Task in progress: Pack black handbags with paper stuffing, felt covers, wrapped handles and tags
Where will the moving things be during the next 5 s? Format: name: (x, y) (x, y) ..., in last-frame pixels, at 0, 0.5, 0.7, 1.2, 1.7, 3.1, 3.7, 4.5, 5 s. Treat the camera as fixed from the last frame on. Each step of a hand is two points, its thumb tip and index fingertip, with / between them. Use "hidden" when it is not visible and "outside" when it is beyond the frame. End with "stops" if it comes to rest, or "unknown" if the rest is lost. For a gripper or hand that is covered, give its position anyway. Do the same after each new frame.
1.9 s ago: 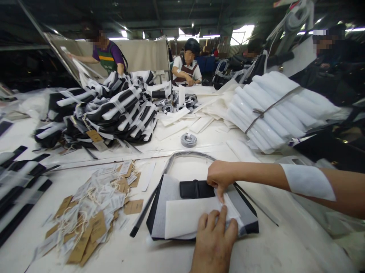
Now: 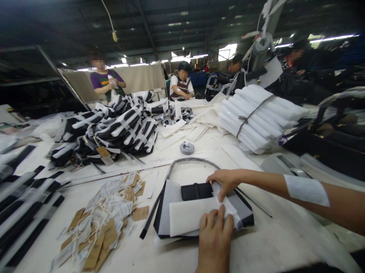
black handbag with felt cover: (201, 208) (201, 208) (201, 208) (200, 209) (202, 209) (197, 199) (196, 199) (197, 192) (229, 218)
white foam pad: (198, 215) (198, 215) (198, 215) (201, 211) (203, 211) (203, 197) (202, 198) (199, 191) (236, 234)
clear tape strip: (229, 208) (226, 204) (227, 205) (232, 207) (229, 212) (217, 184) (214, 181) (210, 168) (248, 197)
clear tape strip: hidden hidden hidden hidden hidden (281, 196) (231, 238) (215, 256) (198, 215)
left hand: (232, 225)/(230, 219) (230, 224)/(229, 218) (229, 225)/(229, 217) (197, 230)/(208, 216) (173, 228)/(189, 216) (177, 221)/(182, 208) (178, 220)/(180, 205) (175, 215)/(174, 201) (193, 231)/(204, 219)
right hand: (221, 202)/(207, 184) (210, 189)/(210, 187) (210, 182)/(207, 182) (231, 219)/(218, 206) (236, 245)/(229, 242) (295, 210)/(290, 205) (269, 224)/(260, 222) (197, 219)/(190, 201) outside/(201, 267)

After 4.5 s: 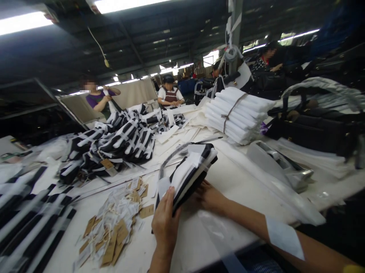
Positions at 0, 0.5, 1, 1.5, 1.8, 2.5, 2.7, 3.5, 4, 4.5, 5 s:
black handbag with felt cover: (186, 176) (206, 186) (207, 199) (203, 199) (203, 199) (203, 199) (207, 196) (214, 196) stops
white foam pad: (185, 173) (205, 188) (206, 204) (200, 203) (200, 203) (200, 203) (206, 201) (215, 198) stops
small white tissue piece: hidden hidden hidden hidden hidden hidden hidden hidden (225, 270) outside outside
clear tape strip: (198, 159) (230, 176) hidden hidden hidden hidden hidden hidden hidden hidden hidden
clear tape strip: (212, 231) (196, 203) (186, 184) (187, 188) (187, 194) (193, 210) (197, 218) hidden hidden hidden hidden
left hand: (175, 202)/(171, 189) (189, 211)/(196, 198) (203, 219)/(209, 211) (206, 222)/(211, 212) (205, 221)/(211, 211) (197, 224)/(196, 211) (199, 222)/(196, 208) (200, 228)/(203, 216) (201, 228)/(203, 216) stops
right hand: (194, 205)/(187, 191) (211, 238)/(198, 236) (187, 168)/(188, 166) (181, 167)/(182, 169) (186, 185)/(184, 186) (202, 215)/(197, 218) (205, 221)/(197, 226) (194, 196)/(188, 194) (236, 250)/(217, 250) (221, 269)/(207, 270) (232, 269)/(215, 266)

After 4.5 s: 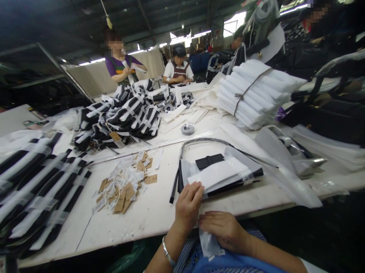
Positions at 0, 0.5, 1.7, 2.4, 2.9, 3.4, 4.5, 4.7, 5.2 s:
small white tissue piece: (210, 243) (220, 240) (194, 183) (195, 180) stops
clear tape strip: hidden hidden hidden hidden hidden hidden (309, 182) (263, 180) (196, 181)
right hand: (212, 229)/(200, 228) (222, 229)/(208, 225) (196, 175)/(197, 178) (192, 169)/(193, 164) (281, 150)/(278, 145) (306, 132)/(313, 142) (317, 179)/(313, 183) (275, 180)/(274, 184) (197, 176)/(197, 176)

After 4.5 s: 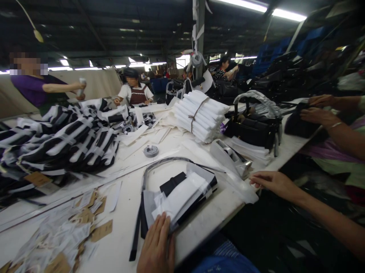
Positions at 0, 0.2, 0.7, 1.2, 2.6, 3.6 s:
clear tape strip: (246, 182) (217, 192) (162, 212) (165, 210) (163, 205) (161, 199)
left hand: (169, 233)/(170, 217) (167, 235)/(170, 217) (166, 237)/(169, 218) (164, 237)/(167, 218) (165, 235)/(168, 217) (164, 240)/(167, 218)
right hand: (249, 179)/(249, 181) (224, 191)/(225, 193) (161, 206)/(162, 205) (161, 209)/(161, 197) (159, 204)/(159, 194) (151, 193)/(159, 190)

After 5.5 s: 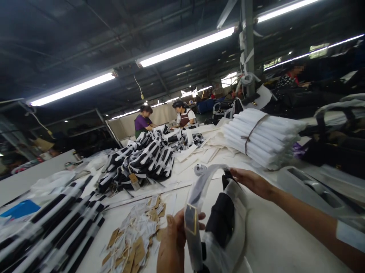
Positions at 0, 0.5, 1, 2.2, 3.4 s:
black handbag with felt cover: (221, 224) (222, 217) (223, 210) (237, 249) (237, 249)
coiled wrapped strap: hidden hidden (224, 144) (228, 192) (204, 199)

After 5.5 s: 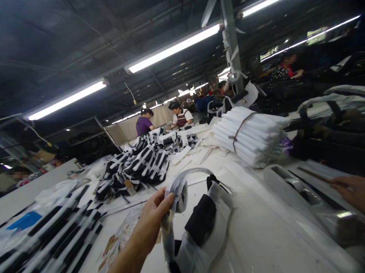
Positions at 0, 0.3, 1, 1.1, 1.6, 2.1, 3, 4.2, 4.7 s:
black handbag with felt cover: (202, 224) (198, 228) (187, 249) (187, 248) (186, 247) (183, 252) (192, 245) (190, 251) (195, 248)
coiled wrapped strap: (180, 196) (179, 197) (179, 204) (178, 204) (177, 201) (177, 203) (181, 195) (177, 201) (182, 199)
brown paper strip: hidden (259, 184) (174, 192) (181, 203) (185, 203) (182, 202) (179, 201) (177, 201) (182, 203)
left hand: (175, 192)/(178, 193) (173, 192)/(177, 194) (178, 204)/(184, 196) (178, 204)/(184, 196) (178, 202)/(165, 176) (175, 206)/(179, 190) (178, 209)/(183, 208) (179, 205)/(174, 190) (184, 215)/(173, 183)

